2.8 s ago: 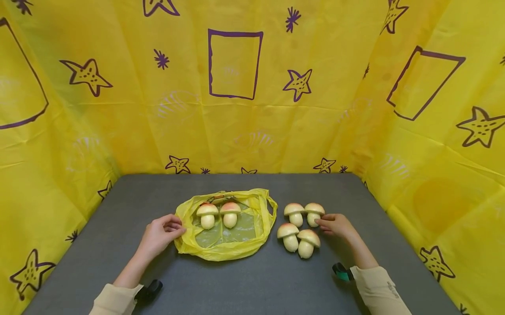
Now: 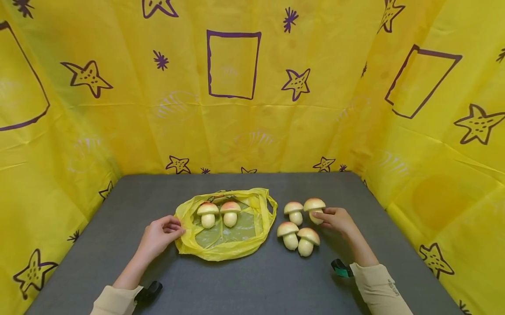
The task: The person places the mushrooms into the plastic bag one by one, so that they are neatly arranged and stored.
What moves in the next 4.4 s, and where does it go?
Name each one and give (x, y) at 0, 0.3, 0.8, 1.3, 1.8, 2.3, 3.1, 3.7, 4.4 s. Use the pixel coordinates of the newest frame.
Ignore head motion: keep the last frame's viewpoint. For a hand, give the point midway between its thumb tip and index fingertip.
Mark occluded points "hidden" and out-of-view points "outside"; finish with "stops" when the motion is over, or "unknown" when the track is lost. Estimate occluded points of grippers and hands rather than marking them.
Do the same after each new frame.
cream toy mushroom with reddish cap: (315, 209) (313, 208) (308, 206) (300, 205) (288, 203) (276, 203) (262, 204) (256, 205) (252, 208)
right hand: (316, 215) (314, 213) (308, 210) (301, 208) (289, 207) (275, 208) (261, 207) (254, 209) (252, 217)

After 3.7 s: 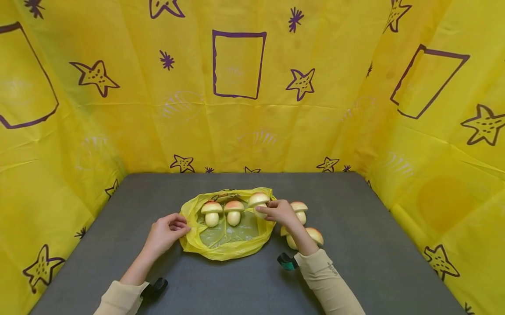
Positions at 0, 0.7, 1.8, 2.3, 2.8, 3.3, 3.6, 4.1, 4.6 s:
right hand: (257, 208) (256, 216) (254, 219) (252, 222) (252, 223) (253, 220) (255, 216) (262, 211) (274, 212)

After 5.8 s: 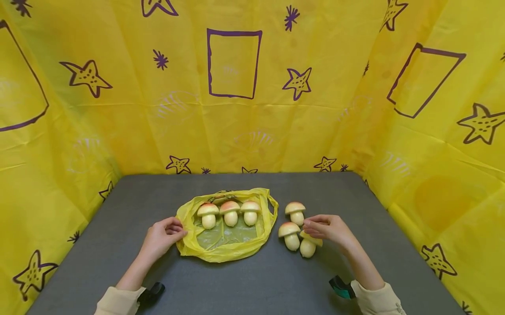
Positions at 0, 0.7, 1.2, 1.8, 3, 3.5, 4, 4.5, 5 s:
cream toy mushroom with reddish cap: (309, 243) (309, 243) (309, 243) (309, 243) (304, 236) (302, 235) (305, 232) (304, 224) (297, 219)
right hand: (304, 223) (318, 241) (319, 249) (313, 251) (308, 242) (305, 241) (305, 240) (305, 231) (296, 225)

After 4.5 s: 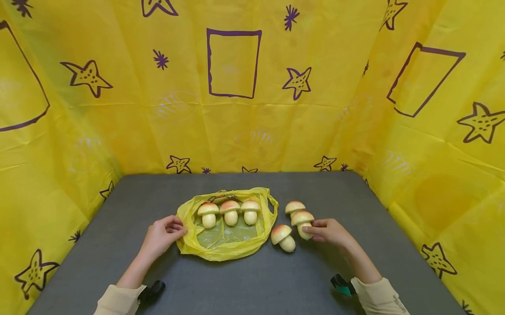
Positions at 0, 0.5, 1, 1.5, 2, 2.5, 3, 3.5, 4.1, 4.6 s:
cream toy mushroom with reddish cap: (304, 223) (296, 218) (284, 214) (272, 212) (259, 210) (246, 210) (233, 211) (222, 216) (212, 224) (209, 231)
right hand: (305, 230) (296, 224) (283, 221) (271, 217) (259, 215) (245, 215) (233, 216) (220, 223) (210, 234) (208, 241)

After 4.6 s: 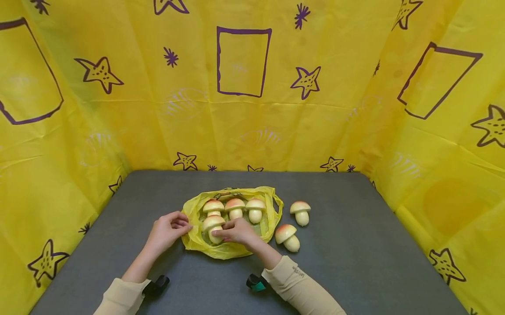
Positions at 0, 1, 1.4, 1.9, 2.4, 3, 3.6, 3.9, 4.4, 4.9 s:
right hand: (213, 238) (214, 242) (213, 243) (212, 243) (214, 241) (226, 231) (243, 224) (254, 220) (270, 218) (285, 216)

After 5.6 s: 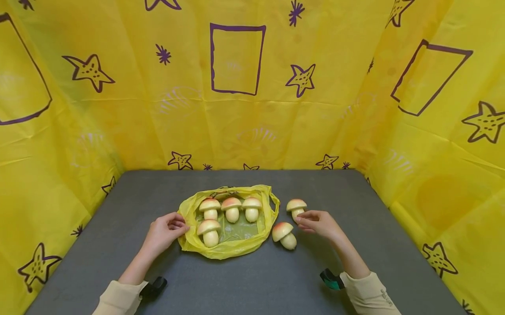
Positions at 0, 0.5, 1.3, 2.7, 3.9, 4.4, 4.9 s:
right hand: (296, 220) (295, 228) (286, 238) (280, 244) (283, 244) (284, 238) (282, 233)

